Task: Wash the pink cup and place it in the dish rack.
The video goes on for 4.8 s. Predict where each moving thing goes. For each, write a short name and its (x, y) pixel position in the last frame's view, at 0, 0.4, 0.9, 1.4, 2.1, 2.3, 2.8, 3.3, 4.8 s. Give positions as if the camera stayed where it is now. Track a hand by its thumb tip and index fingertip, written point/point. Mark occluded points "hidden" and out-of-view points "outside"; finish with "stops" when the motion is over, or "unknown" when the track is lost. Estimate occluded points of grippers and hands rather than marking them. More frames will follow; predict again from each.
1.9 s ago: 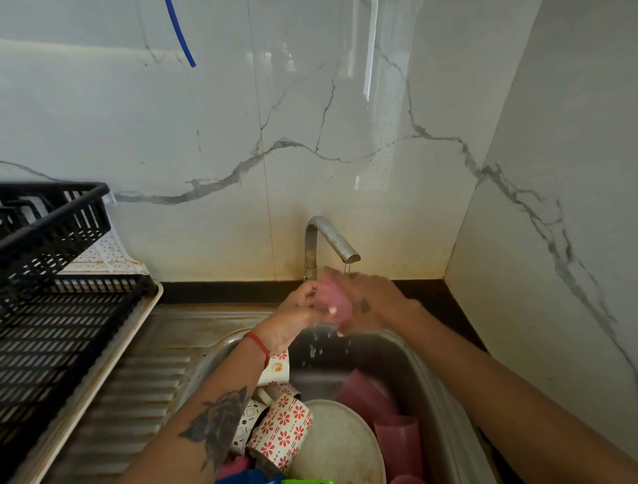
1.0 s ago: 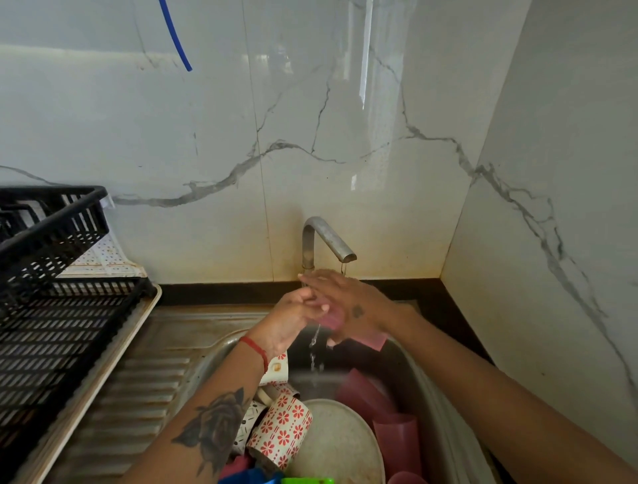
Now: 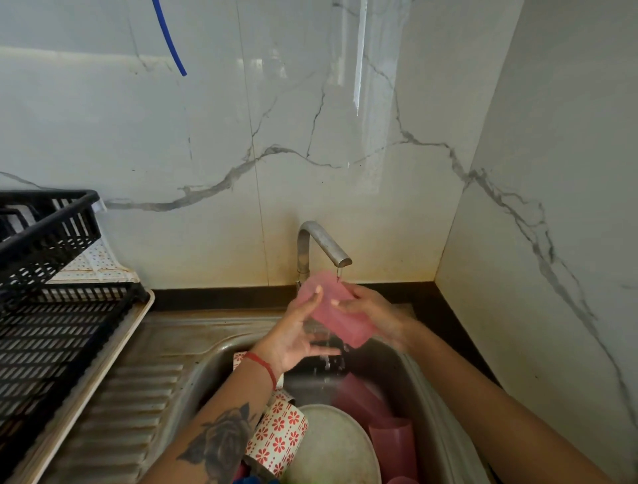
pink plastic cup: (336, 309) (333, 312) (330, 314) (341, 325) (340, 302) (343, 305) (346, 325) (329, 363) outside
left hand: (325, 295)/(326, 297) (322, 292)/(345, 302) (311, 299)/(332, 308) (338, 296)/(325, 283) (309, 282)/(330, 287) (326, 289)/(344, 292) (343, 294)/(334, 292) (302, 348)/(319, 368) outside
right hand: (324, 305)/(328, 290) (327, 320)/(339, 277) (327, 346)/(331, 301) (323, 351)/(343, 302) (355, 325)/(351, 284) (349, 323)/(349, 282) (342, 355)/(348, 322) (321, 383)/(344, 335) outside

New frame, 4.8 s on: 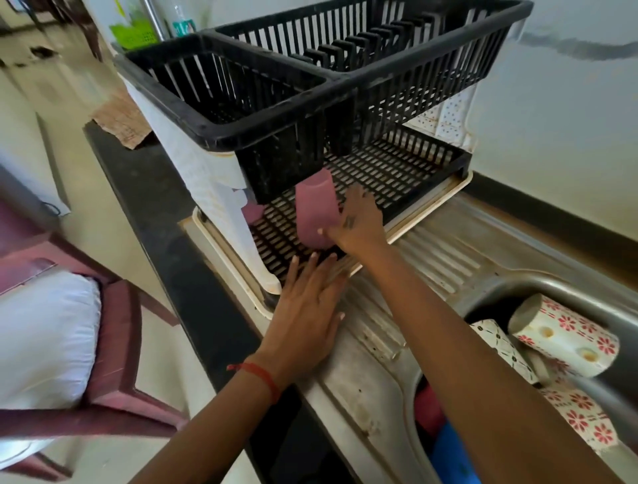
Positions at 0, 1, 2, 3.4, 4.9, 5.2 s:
pink plastic cup: (317, 209) (280, 194) (311, 213) hidden hidden hidden
left hand: (341, 310)/(345, 264) (320, 320)/(320, 286) (495, 398)/(492, 333) outside outside outside
right hand: (318, 227)/(345, 191) (283, 187)/(300, 180) (512, 331)/(504, 269) outside outside outside

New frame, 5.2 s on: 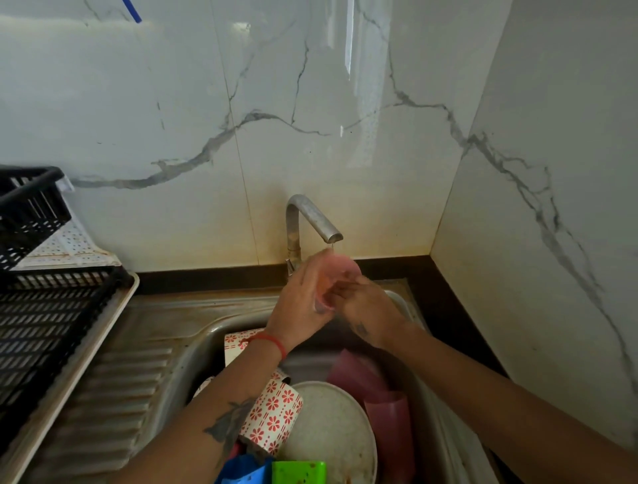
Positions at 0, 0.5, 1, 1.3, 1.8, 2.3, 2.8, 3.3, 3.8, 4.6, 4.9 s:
pink plastic cup: (337, 280) (340, 276) (334, 277) (333, 277) (329, 282) (329, 288) (328, 286) (324, 297) (345, 299) (343, 302) (334, 306)
left hand: (343, 307)/(330, 248) (337, 294)/(331, 251) (341, 288)/(325, 256) (329, 288)/(323, 256) (341, 300)/(321, 260) (342, 315)/(325, 263) (347, 311)/(324, 263) (341, 321)/(319, 271) (351, 325)/(337, 270) (345, 328)/(336, 274) (341, 327)/(336, 277)
right hand: (335, 302)/(317, 286) (321, 309)/(312, 294) (314, 297)/(312, 292) (305, 288)/(302, 286) (324, 316)/(310, 298) (343, 317)/(318, 301) (346, 318)/(328, 303) (358, 319)/(345, 305) (326, 302)/(323, 290) (319, 299)/(309, 302) (321, 340)/(312, 319)

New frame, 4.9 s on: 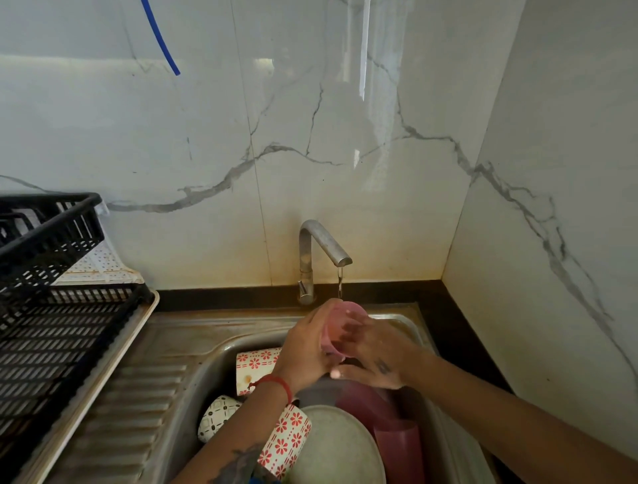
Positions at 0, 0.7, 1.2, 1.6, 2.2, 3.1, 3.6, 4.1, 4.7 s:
pink plastic cup: (343, 328) (341, 360) (349, 346) (334, 311) (328, 321) (344, 314) (351, 312) (340, 325) (327, 315)
left hand: (350, 350)/(345, 299) (345, 338)/(344, 340) (331, 326)/(339, 326) (337, 306)/(340, 292) (326, 310)/(333, 295) (329, 326)/(337, 304) (327, 312)/(336, 298) (326, 314)/(330, 300) (325, 294)/(334, 299)
right hand: (329, 361)/(321, 341) (320, 374)/(350, 311) (329, 341)/(335, 318) (334, 333)/(309, 271) (329, 343)/(298, 284) (331, 331)/(324, 277) (329, 330)/(329, 271) (316, 344)/(314, 271) (327, 304)/(345, 270)

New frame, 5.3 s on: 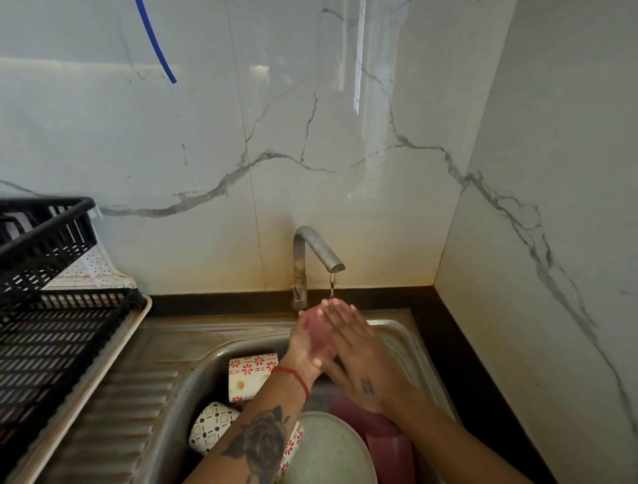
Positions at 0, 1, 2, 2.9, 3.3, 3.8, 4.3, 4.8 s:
pink plastic cup: (323, 323) (332, 320) (258, 362) outside outside outside outside hidden
pink plastic cup: (391, 458) (391, 458) (391, 458) (391, 458) (391, 458) (391, 458) (391, 458) (394, 471)
left hand: (310, 309)/(335, 317) (315, 306)/(329, 305) (183, 400)/(187, 399) outside outside outside outside/(288, 438) outside/(328, 471)
right hand: (316, 350)/(319, 307) (339, 344)/(346, 288) (249, 392)/(263, 344) outside outside outside/(10, 465) (333, 438)/(340, 394) (375, 437)/(374, 440)

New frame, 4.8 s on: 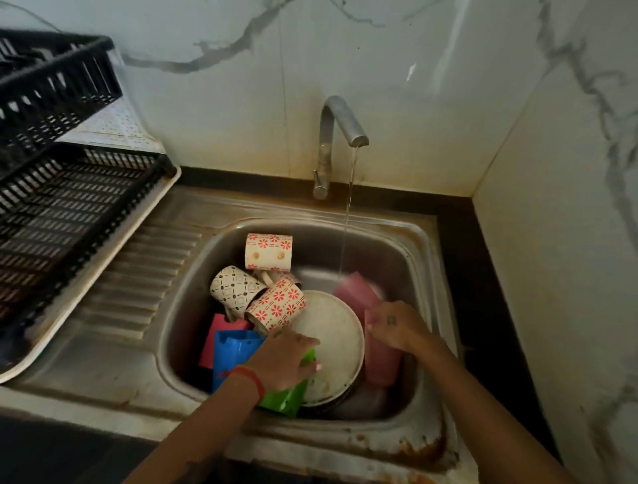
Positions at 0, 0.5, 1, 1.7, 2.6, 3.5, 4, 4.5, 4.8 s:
pink plastic cup: (382, 349) (341, 231) (361, 202) (349, 200) (345, 197) (347, 196) (345, 197) (347, 207) (346, 191)
left hand: (322, 361)/(322, 334) (351, 254)/(335, 197) (349, 223)/(359, 174) (348, 222)/(347, 169) (344, 219)/(342, 166) (344, 216)/(339, 167) (351, 223)/(335, 164) (346, 230)/(351, 175) (356, 208)/(340, 151)
right hand: (369, 317)/(369, 321) (331, 230)/(324, 231) (333, 227)/(326, 205) (315, 224)/(315, 203) (323, 212)/(323, 206) (324, 215)/(329, 201) (337, 224)/(326, 206) (330, 238)/(320, 220) (336, 223)/(325, 202)

